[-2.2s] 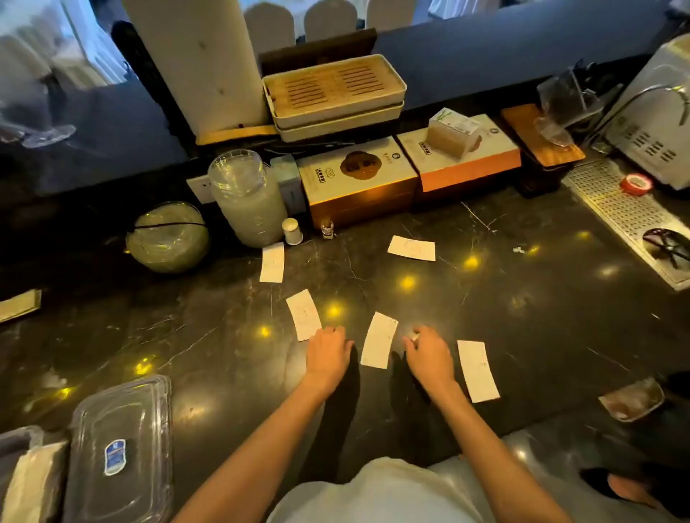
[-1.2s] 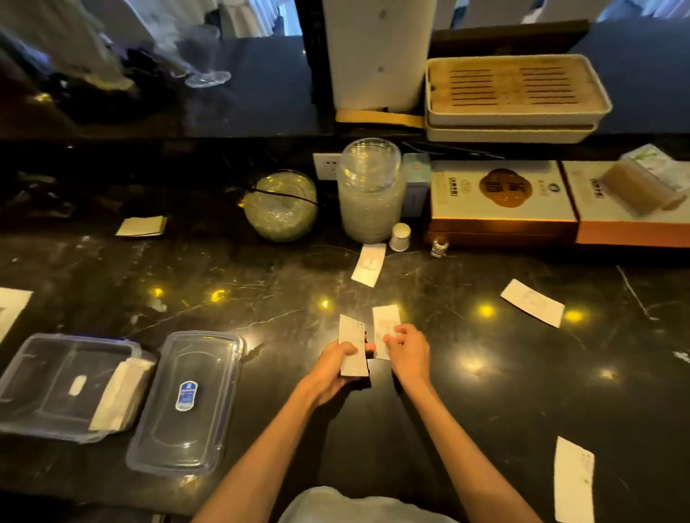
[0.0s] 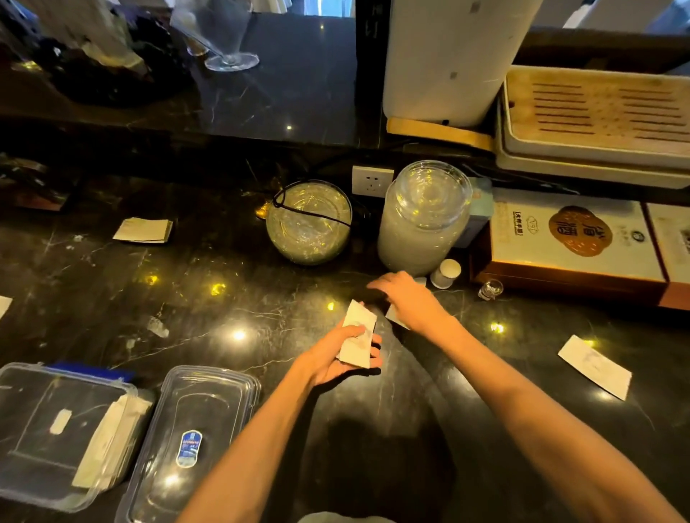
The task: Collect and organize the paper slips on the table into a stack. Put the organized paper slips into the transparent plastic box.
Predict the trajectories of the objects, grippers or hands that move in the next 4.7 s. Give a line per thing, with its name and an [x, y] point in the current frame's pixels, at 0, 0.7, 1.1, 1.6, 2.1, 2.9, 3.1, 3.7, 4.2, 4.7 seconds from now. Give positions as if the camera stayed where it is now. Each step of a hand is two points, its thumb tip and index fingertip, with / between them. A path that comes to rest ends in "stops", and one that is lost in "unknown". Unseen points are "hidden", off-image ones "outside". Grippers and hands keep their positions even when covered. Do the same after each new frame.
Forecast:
white paper slip: [358, 333] [400, 393] hidden hidden hidden hidden hidden hidden hidden hidden
white paper slip: [403, 306] [471, 399] [495, 387] [484, 385] hidden hidden hidden hidden hidden hidden
white paper slip: [595, 367] [595, 367] [595, 367] [586, 361] [518, 423] hidden hidden hidden hidden hidden
white paper slip: outside outside outside outside outside outside [504, 503] hidden hidden hidden
stack of collected paper slips: [358, 335] [400, 393] [505, 397] [497, 391] [507, 427] outside outside outside outside outside
left hand: [367, 332]/[370, 326] [417, 371]/[405, 358] [518, 373]/[500, 356] [502, 367]/[498, 361] [522, 403]/[508, 391] outside/[554, 511] [509, 501]/[483, 481] [183, 510]/[181, 488] outside/[23, 502] outside
right hand: [391, 299]/[370, 283] [470, 387]/[481, 389] [517, 376]/[507, 376] [610, 374]/[610, 356] [527, 424]/[534, 426] outside outside outside outside outside

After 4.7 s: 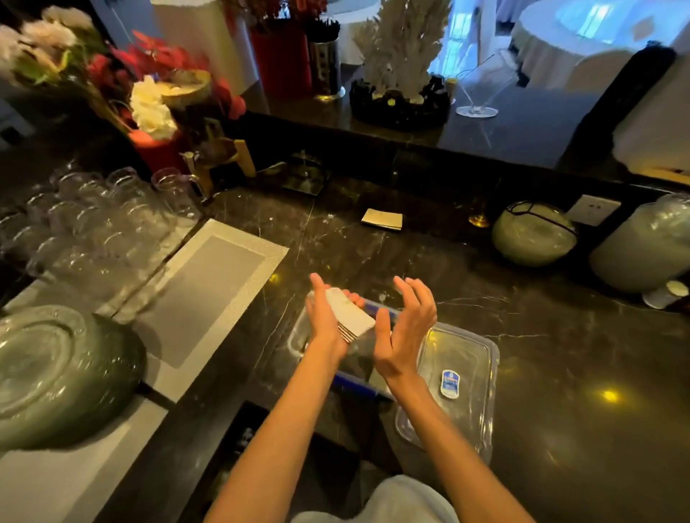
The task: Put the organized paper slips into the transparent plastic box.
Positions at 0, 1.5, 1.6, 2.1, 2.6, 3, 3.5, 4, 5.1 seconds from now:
stack of collected paper slips: [348, 314] [367, 239] [368, 239] [372, 239] [372, 241] [386, 218] [383, 223] [381, 228] [379, 228]
left hand: [318, 275]/[342, 290] [353, 245]/[368, 233] [354, 245]/[367, 233] [357, 247]/[368, 235] [360, 241]/[369, 234] [373, 213]/[373, 205] [378, 223]/[370, 217] [366, 235]/[371, 214] [366, 219]/[373, 224]
right hand: [383, 306]/[399, 279] [375, 242]/[374, 233] [374, 243]/[374, 233] [379, 245]/[380, 233] [382, 248]/[379, 234] [394, 219]/[403, 210] [396, 225]/[403, 219] [380, 224]/[399, 226] [393, 224]/[388, 224]

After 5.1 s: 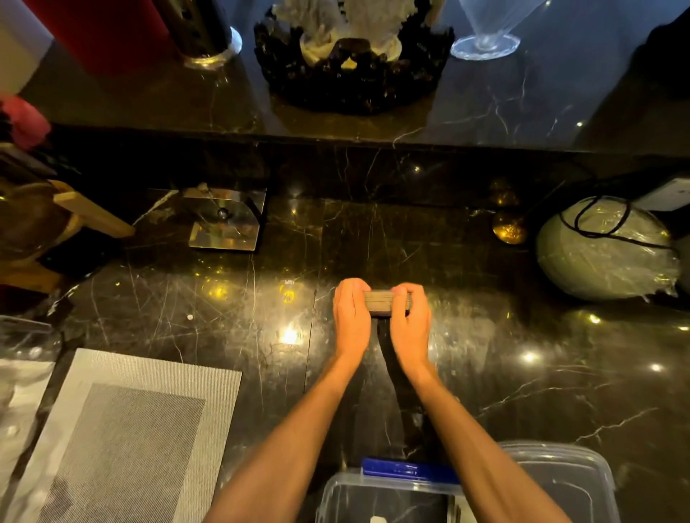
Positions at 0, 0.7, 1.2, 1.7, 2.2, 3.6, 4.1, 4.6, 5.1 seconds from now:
stack of collected paper slips: [381, 302] outside outside outside outside outside outside outside outside
left hand: [355, 290]/[368, 295] [386, 418]/[377, 427] outside/[371, 466] outside outside/[341, 506] outside/[318, 490] outside/[322, 491] outside/[322, 493] [418, 512]/[405, 460]
right hand: [401, 291]/[393, 291] [361, 493]/[357, 475] outside outside outside outside/[346, 518] outside/[356, 515] outside outside

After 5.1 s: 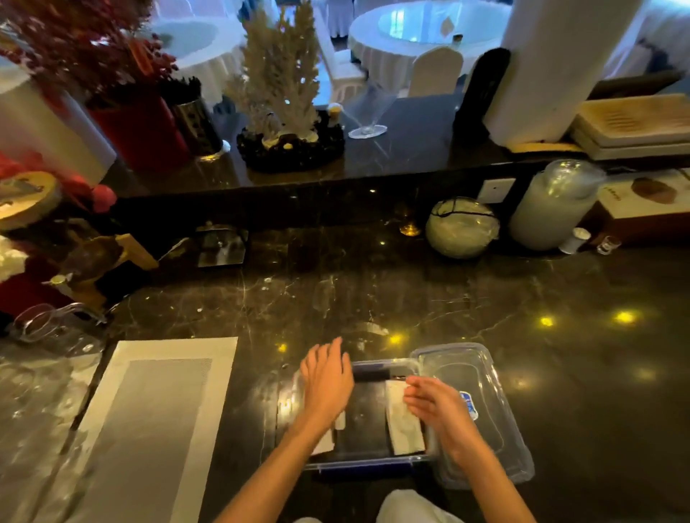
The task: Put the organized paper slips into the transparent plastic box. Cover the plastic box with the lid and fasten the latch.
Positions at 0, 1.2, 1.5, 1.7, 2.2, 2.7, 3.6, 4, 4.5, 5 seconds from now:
clear plastic lid with blue sticker: [471, 408] [470, 318] [361, 332] [356, 372] [364, 409] stops
left hand: [344, 353]/[338, 336] [415, 289]/[412, 270] [296, 346]/[288, 329] [294, 387]/[287, 375] [302, 418]/[293, 407] [300, 424]/[290, 412] [301, 425]/[293, 411] [331, 392]/[321, 358] [338, 394]/[330, 362] [341, 395]/[333, 362]
right hand: [417, 385]/[405, 384] [530, 357]/[553, 342] [423, 322]/[427, 304] [415, 359]/[421, 340] [425, 403]/[430, 376] [422, 402]/[425, 374] [420, 400]/[425, 372] [396, 397]/[412, 357] [379, 396]/[388, 360] [362, 447]/[368, 404]

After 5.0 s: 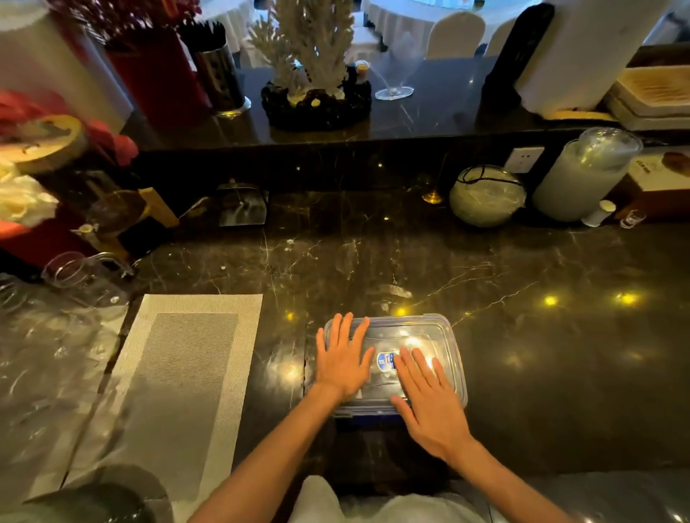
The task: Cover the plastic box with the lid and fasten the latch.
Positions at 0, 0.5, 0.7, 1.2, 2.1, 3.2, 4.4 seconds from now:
stack of collected paper slips: [346, 370] [346, 370] [346, 370] [346, 370] [346, 370] [346, 370] [337, 350]
clear plastic box with blue latches: [390, 371] [390, 371] [390, 371] [390, 371] [390, 371] [390, 371] [380, 349]
clear plastic lid with blue sticker: [389, 362] [390, 362] [390, 362] [390, 362] [389, 361] [388, 360] [380, 341]
left hand: [373, 347]/[365, 317] [385, 335]/[372, 316] [385, 333]/[374, 308] [383, 324]/[379, 311] [379, 321]/[378, 310] [377, 322]/[374, 300] [334, 353]/[315, 323]
right hand: [395, 394]/[400, 357] [395, 393]/[399, 354] [394, 394]/[399, 355] [393, 394]/[399, 356] [413, 429]/[401, 382] [412, 406]/[401, 381] [429, 349]/[447, 325]

